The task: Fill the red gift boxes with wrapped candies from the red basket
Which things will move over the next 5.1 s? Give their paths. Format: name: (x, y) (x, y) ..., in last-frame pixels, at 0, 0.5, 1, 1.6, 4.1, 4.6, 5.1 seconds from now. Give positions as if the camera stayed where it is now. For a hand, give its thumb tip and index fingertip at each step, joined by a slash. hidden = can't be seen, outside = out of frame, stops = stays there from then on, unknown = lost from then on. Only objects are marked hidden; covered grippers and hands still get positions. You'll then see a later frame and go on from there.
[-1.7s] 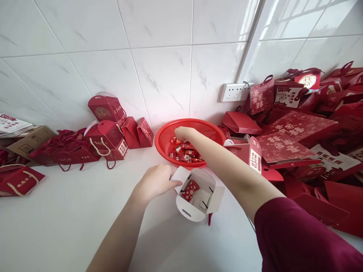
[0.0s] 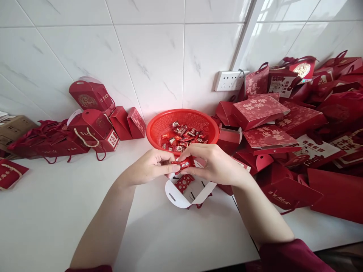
red candy with white lettering and cartoon: (184, 164) (183, 166) (182, 169) (198, 149) (194, 184) stops
orange-red candy with gold lettering: hidden hidden hidden hidden (183, 128) (190, 168) (189, 158)
left hand: (182, 166)/(175, 177) (174, 162)/(169, 178) (172, 164)/(166, 180) (172, 161)/(174, 168) (183, 131)/(184, 128) (179, 168)/(187, 169) (181, 160)/(184, 164)
right hand: (184, 172)/(180, 164) (186, 168)/(180, 161) (185, 169)/(178, 165) (196, 157)/(200, 144) (233, 259)/(236, 259) (196, 176)/(189, 159) (193, 165)/(192, 158)

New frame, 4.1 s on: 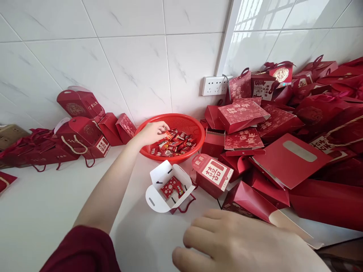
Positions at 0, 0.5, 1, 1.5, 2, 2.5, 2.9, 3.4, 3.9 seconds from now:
orange-red candy with gold lettering: (167, 135) (159, 177) (159, 167) (160, 166) (162, 204) (162, 204) (162, 204) (162, 204) hidden
left hand: (168, 138)/(169, 134) (150, 177)/(155, 178) (152, 169)/(157, 173) (156, 168)/(156, 173) (153, 167)/(152, 170) (155, 172)/(153, 170) (158, 176)/(162, 177) (156, 186)/(165, 194) (152, 190)/(165, 189)
right hand: (196, 267)/(197, 267) (163, 185)/(159, 168) (163, 174)/(160, 167) (163, 171)/(160, 167) (172, 174)/(169, 172) (182, 171)/(180, 169) (176, 173)/(177, 175) (188, 175)/(184, 183) (185, 182)/(187, 179)

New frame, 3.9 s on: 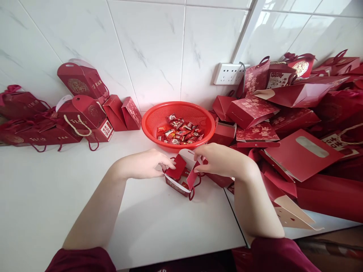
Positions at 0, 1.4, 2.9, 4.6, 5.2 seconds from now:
red gift box with white lining and gold emblem: (183, 174) (165, 186) (45, 89) (61, 88) (61, 88)
red gift box with double-happiness label: (220, 178) (220, 178) (220, 178) (187, 187) (179, 187)
left hand: (163, 173)/(176, 173) (161, 195)/(170, 173) (80, 86)/(53, 67) (185, 188)/(199, 188) (178, 198)/(172, 205)
right hand: (197, 167)/(199, 165) (197, 161)/(193, 164) (200, 156)/(198, 155) (192, 170)/(189, 178) (192, 172)/(199, 170)

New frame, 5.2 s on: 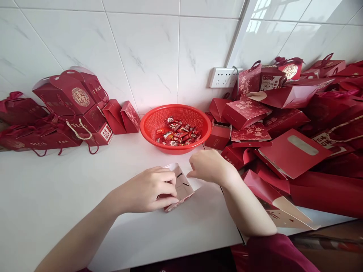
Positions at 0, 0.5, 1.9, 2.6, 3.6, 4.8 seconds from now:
red gift box with double-happiness label: (178, 187) (177, 178) (179, 197) (175, 175) (179, 173) (179, 173)
red snack packet with bride and groom picture: hidden hidden hidden hidden (168, 137) (175, 140)
left hand: (175, 197)/(170, 204) (166, 185)/(160, 190) (167, 217)/(157, 204) (171, 190)/(166, 177) (173, 137)/(171, 136) (174, 142)/(170, 140)
right hand: (189, 173)/(196, 170) (188, 168)/(192, 176) (178, 174)/(181, 171) (177, 158)/(171, 157) (210, 141)/(208, 148) (182, 144)/(193, 149)

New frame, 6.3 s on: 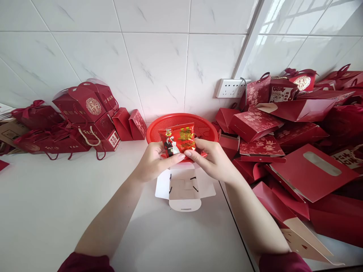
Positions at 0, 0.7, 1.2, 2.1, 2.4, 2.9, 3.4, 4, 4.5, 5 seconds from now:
red snack packet with bride and groom picture: (178, 141) (185, 134) (187, 137) (187, 149) (188, 152) (190, 157) (190, 171) (177, 191) stops
small red candy packet with gold text: hidden hidden hidden hidden hidden hidden hidden hidden (164, 138) (177, 130)
left hand: (185, 155)/(188, 150) (181, 150)/(184, 150) (182, 154)/(181, 157) (180, 164)/(173, 167) (182, 169)/(175, 170) (184, 168)/(175, 170) (108, 151)/(116, 172) (169, 158)/(166, 160) (176, 137)/(174, 135) (181, 133)/(181, 133)
right hand: (186, 151)/(190, 158) (190, 148)/(189, 151) (187, 151)/(184, 154) (195, 142)/(195, 148) (194, 145)/(198, 152) (190, 154)/(186, 142) (189, 165)/(178, 155) (199, 159)/(193, 161) (230, 249)/(213, 231) (223, 206)/(217, 200)

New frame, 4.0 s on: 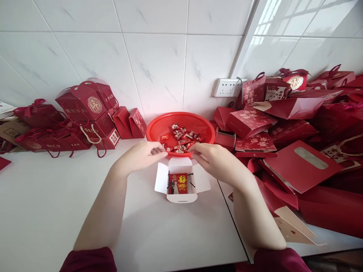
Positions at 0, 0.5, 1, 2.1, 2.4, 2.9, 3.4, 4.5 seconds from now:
small red candy packet with gold text: hidden (163, 136) (176, 128) (176, 179) stops
red and white wrapped candy: hidden hidden hidden hidden (175, 145) (175, 138) (177, 143) (185, 154)
left hand: (168, 153)/(165, 156) (175, 134)/(173, 133) (180, 131)/(179, 130) (170, 145)/(168, 151) (169, 144)/(167, 150) (170, 143)/(170, 146) (179, 144)/(175, 153) (181, 141)/(167, 157)
right hand: (196, 154)/(190, 156) (221, 228)/(207, 214) (216, 194)/(212, 189) (181, 140)/(177, 143) (171, 151)/(171, 147) (183, 135)/(178, 134) (181, 145)/(181, 143) (181, 161)/(185, 161)

